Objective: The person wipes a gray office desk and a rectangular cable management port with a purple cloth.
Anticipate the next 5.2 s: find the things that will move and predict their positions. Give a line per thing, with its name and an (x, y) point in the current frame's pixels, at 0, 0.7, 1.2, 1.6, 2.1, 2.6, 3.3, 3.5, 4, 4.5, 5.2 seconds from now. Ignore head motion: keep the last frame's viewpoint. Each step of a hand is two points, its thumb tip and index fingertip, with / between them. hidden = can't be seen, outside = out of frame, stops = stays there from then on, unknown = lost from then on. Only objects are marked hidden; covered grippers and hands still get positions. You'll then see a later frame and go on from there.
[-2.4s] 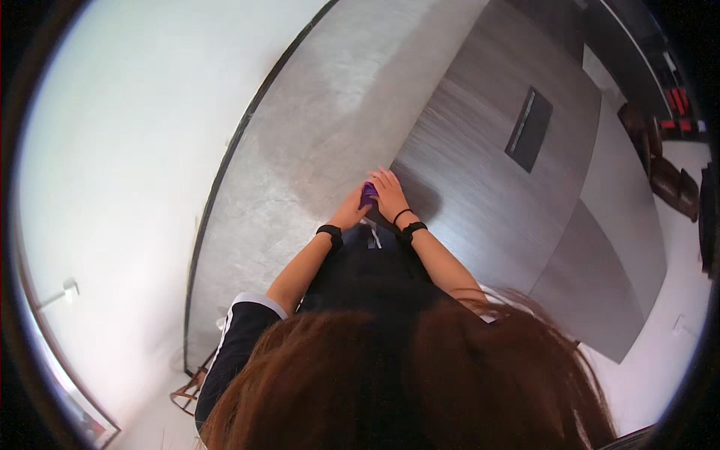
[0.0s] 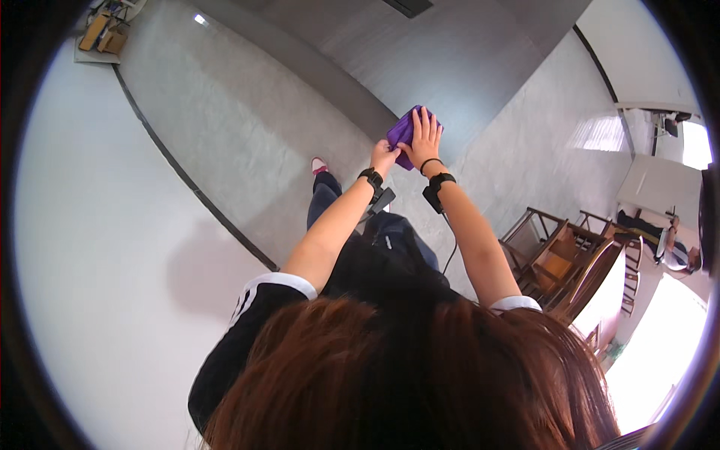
purple cloth: (409, 135) (328, 71) (331, 75) (293, 55) (248, 32) (240, 30) (246, 34) (240, 29) (224, 19) (196, 17) (187, 13)
left hand: (401, 149)/(396, 143) (326, 87)/(321, 84) (331, 96)/(325, 94) (297, 75)/(291, 74) (248, 49)/(245, 49) (238, 45)/(236, 45) (236, 46)/(235, 41) (232, 41)/(230, 37) (218, 29)/(215, 27) (195, 27)/(192, 25) (185, 22)/(184, 22)
right hand: (398, 145)/(416, 111) (321, 78)/(319, 47) (324, 82)/(320, 52) (287, 58)/(279, 34) (244, 36)/(240, 16) (235, 35)/(231, 16) (238, 39)/(247, 17) (233, 35)/(242, 13) (219, 24)/(225, 5) (192, 19)/(193, 4) (181, 14)/(185, 1)

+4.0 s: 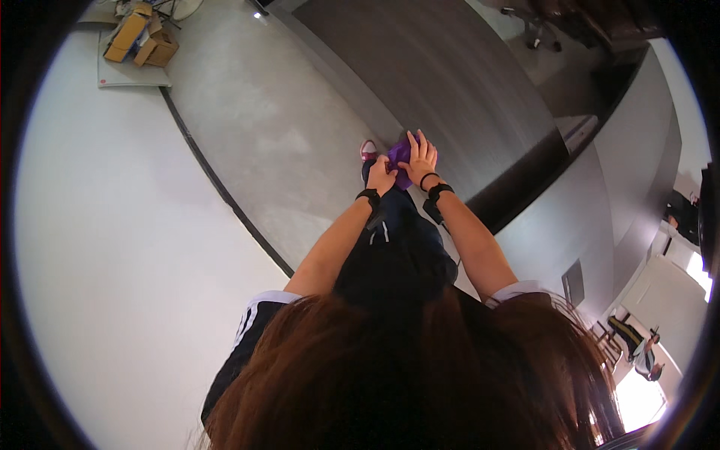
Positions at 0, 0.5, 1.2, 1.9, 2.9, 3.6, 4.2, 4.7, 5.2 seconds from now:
purple cloth: (405, 159) (348, 115) (320, 84) (303, 36) (327, 16) (306, 36) (306, 37) (319, 24) (361, 14)
left hand: (395, 172)/(387, 161) (343, 130)/(335, 121) (314, 98)/(309, 93) (287, 34)/(291, 27) (313, 12)/(321, 9) (294, 29)/(308, 29) (306, 33)/(311, 35) (322, 22)/(326, 26) (362, 6)/(372, 11)
right hand: (398, 164)/(409, 133) (344, 121)/(345, 88) (313, 87)/(316, 58) (299, 40)/(315, 27) (330, 22)/(333, 13) (301, 40)/(308, 31) (302, 35)/(309, 34) (312, 26)/(330, 27) (357, 15)/(379, 16)

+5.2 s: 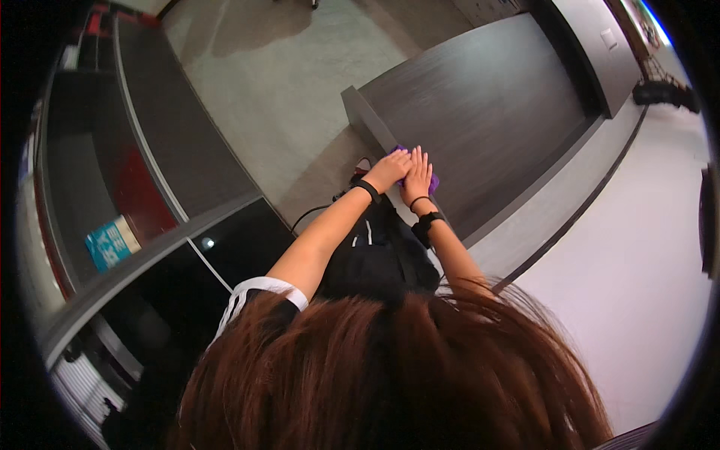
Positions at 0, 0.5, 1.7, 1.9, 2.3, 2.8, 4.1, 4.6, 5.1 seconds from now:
purple cloth: (414, 172) (346, 109) (363, 121) (364, 122) (351, 110) (364, 120) (351, 114) (348, 115) (356, 113)
left hand: (402, 171)/(411, 159) (318, 114)/(333, 96) (352, 104)/(366, 107) (352, 103)/(365, 105) (332, 95)/(350, 94) (349, 119)/(360, 109) (344, 112)/(352, 103) (342, 115)/(348, 107) (353, 112)/(356, 105)
right hand: (405, 176)/(414, 151) (335, 114)/(332, 89) (358, 122)/(373, 103) (358, 116)/(373, 103) (345, 112)/(353, 95) (358, 120)/(363, 105) (355, 120)/(353, 106) (352, 119)/(349, 108) (359, 116)/(360, 110)

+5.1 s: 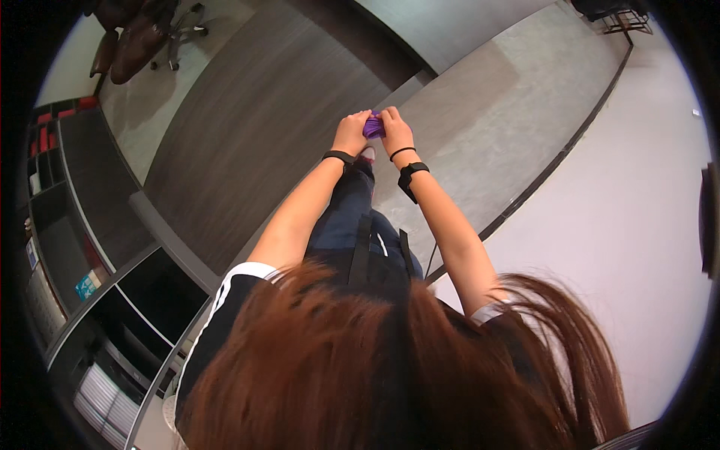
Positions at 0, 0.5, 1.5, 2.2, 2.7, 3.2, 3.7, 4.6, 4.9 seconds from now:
purple cloth: (375, 125) (400, 136) (401, 120) (428, 84) (438, 46) (445, 19) outside (371, 19) (417, 31)
left hand: (370, 126)/(371, 113) (397, 134)/(399, 125) (386, 140)/(394, 112) (418, 91)/(422, 66) (427, 54)/(432, 32) (434, 26)/(438, 9) outside (367, 29)/(357, 11) (416, 43)/(408, 25)
right hand: (383, 129)/(381, 117) (408, 141)/(406, 131) (413, 129)/(400, 115) (437, 93)/(430, 72) (448, 49)/(438, 35) (453, 25)/(444, 10) (462, 1)/outside (380, 28)/(357, 20) (431, 34)/(409, 25)

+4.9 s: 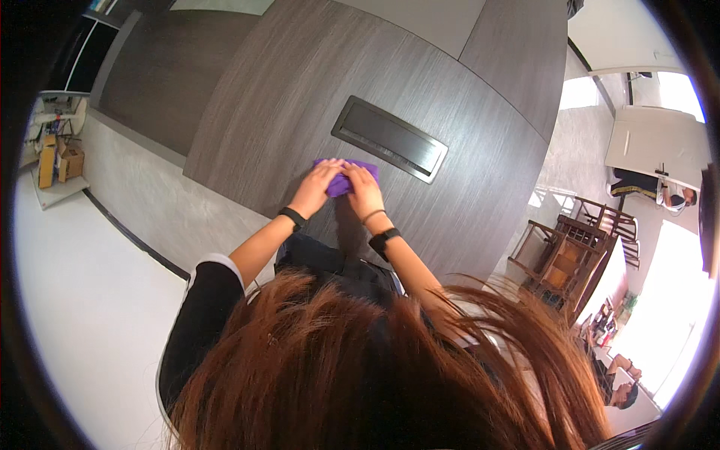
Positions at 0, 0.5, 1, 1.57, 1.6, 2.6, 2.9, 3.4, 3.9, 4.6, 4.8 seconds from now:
purple cloth: (343, 178) (407, 227) (318, 196) (250, 154) (252, 154) (304, 200) (301, 193) (315, 197) (361, 211) (433, 186) (423, 191)
left hand: (329, 184)/(342, 168) (405, 226)/(419, 222) (300, 197)/(318, 183) (117, 349)/(102, 334) (111, 357)/(99, 346) (83, 370)/(83, 354) (80, 392)/(80, 381) (311, 249)/(324, 245) (350, 217)/(369, 200) (422, 190)/(437, 172) (414, 198)/(427, 179)
right hand: (352, 191)/(344, 168) (401, 245)/(417, 226) (315, 214)/(323, 185) (246, 174)/(253, 142) (247, 175)/(253, 144) (285, 210)/(313, 195) (292, 206)/(308, 187) (314, 220)/(321, 201) (356, 225)/(370, 206) (430, 194)/(440, 175) (423, 200)/(429, 180)

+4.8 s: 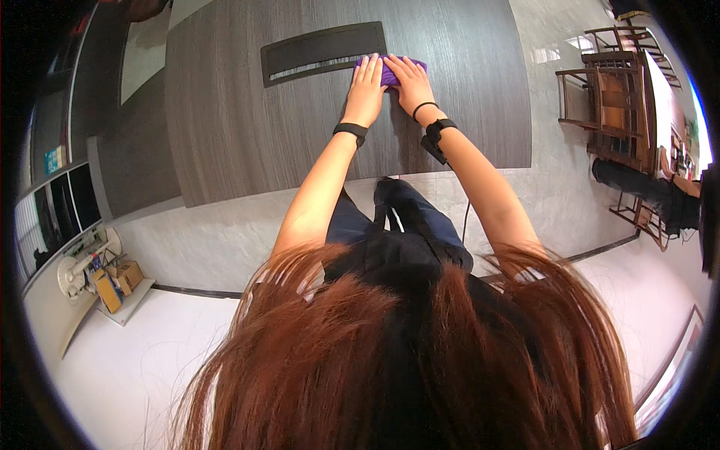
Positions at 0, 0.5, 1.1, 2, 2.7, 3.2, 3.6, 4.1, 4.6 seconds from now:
purple cloth: (389, 73) (397, 144) (369, 143) (398, 141) (420, 141) (472, 70) (478, 63) (489, 140) (407, 145)
left hand: (385, 86)/(381, 59) (389, 156)/(392, 129) (358, 161)/(361, 132) (386, 141)/(404, 124) (408, 146)/(424, 124) (459, 70)/(471, 53) (468, 62)/(476, 46) (478, 145)/(493, 125) (398, 161)/(403, 133)
right hand: (399, 84)/(387, 60) (405, 160)/(399, 133) (375, 159)/(368, 132) (399, 158)/(406, 130) (430, 158)/(427, 127) (477, 85)/(476, 55) (479, 79)/(481, 50) (492, 157)/(497, 129) (417, 163)/(411, 132)

